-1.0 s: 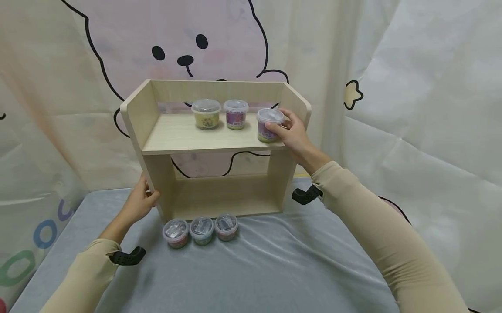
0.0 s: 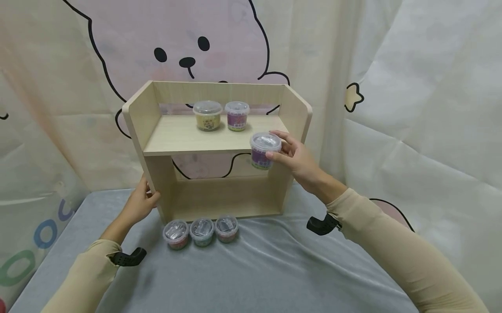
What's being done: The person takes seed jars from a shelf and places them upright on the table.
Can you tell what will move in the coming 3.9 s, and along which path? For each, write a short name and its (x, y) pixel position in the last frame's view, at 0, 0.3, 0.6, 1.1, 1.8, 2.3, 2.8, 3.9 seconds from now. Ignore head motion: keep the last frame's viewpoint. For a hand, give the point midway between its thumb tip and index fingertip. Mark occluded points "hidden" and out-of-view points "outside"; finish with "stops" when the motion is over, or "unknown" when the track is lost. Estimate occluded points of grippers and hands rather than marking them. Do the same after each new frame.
purple-labeled seed jar: (265, 150) (263, 158) (261, 167) (259, 182) (255, 196) (255, 206) (255, 210) (251, 225)
right hand: (272, 142) (270, 151) (267, 162) (265, 178) (260, 194) (260, 204) (260, 210) (257, 224)

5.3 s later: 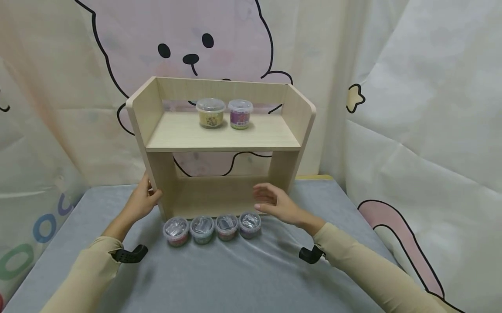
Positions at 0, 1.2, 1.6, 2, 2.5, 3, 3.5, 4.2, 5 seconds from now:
purple-labeled seed jar: (240, 114) (240, 114) (240, 114) (240, 114) (240, 114) (240, 115) (241, 116) (245, 116) (254, 122)
right hand: (257, 198) (253, 134) (260, 114) (258, 107) (254, 102) (250, 104) (246, 108) (251, 108) (260, 115)

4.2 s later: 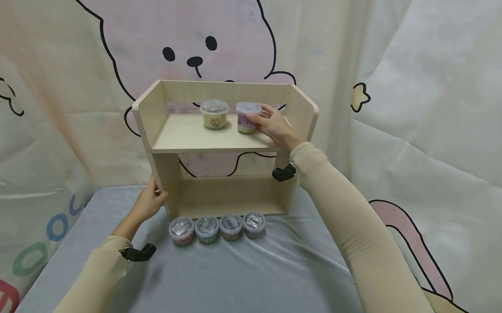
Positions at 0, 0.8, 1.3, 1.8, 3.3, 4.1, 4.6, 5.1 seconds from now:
purple-labeled seed jar: (248, 117) (256, 123) (262, 141) (267, 161) (276, 197) (277, 205) (276, 215) (276, 219)
right hand: (253, 109) (262, 116) (269, 134) (274, 157) (282, 195) (285, 205) (284, 215) (284, 220)

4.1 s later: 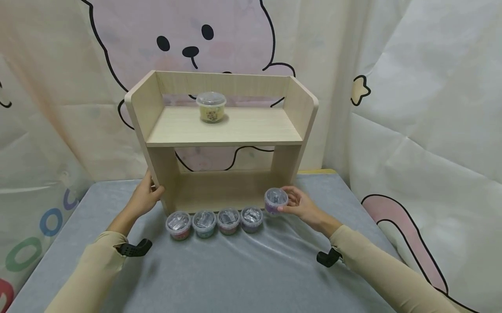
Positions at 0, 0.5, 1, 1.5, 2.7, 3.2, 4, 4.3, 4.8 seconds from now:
purple-labeled seed jar: (275, 201) (275, 211) (274, 215) stops
right hand: (283, 200) (282, 210) (282, 215) (281, 217) (286, 210) (285, 199) (267, 171) (260, 154) (249, 122)

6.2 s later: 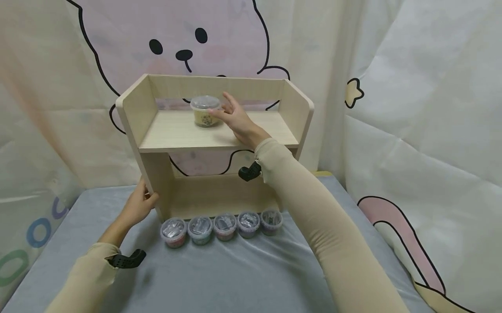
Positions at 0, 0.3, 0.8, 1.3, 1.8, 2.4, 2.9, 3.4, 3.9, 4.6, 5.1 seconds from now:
yellow-labeled seed jar: (206, 110) (206, 111) (205, 112) (206, 114) (209, 113) (215, 113) (223, 115) (235, 121) (242, 131) (255, 154) (269, 169)
right hand: (219, 100) (217, 98) (214, 102) (210, 106) (212, 105) (221, 102) (231, 106) (242, 112) (250, 122) (265, 149) (278, 164)

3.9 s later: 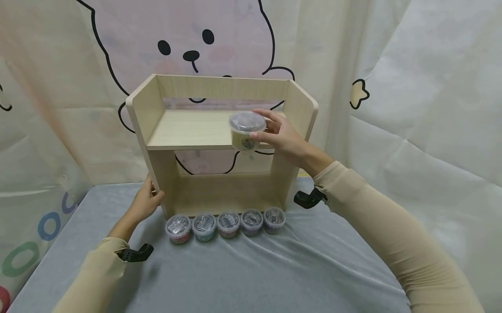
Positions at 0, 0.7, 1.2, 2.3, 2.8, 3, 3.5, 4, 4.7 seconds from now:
yellow-labeled seed jar: (247, 130) (260, 153) (273, 168) (292, 194) (298, 202) (299, 204) (299, 214) (298, 218) (299, 219)
right hand: (255, 122) (270, 148) (282, 163) (300, 193) (307, 201) (309, 203) (309, 212) (307, 217) (308, 219)

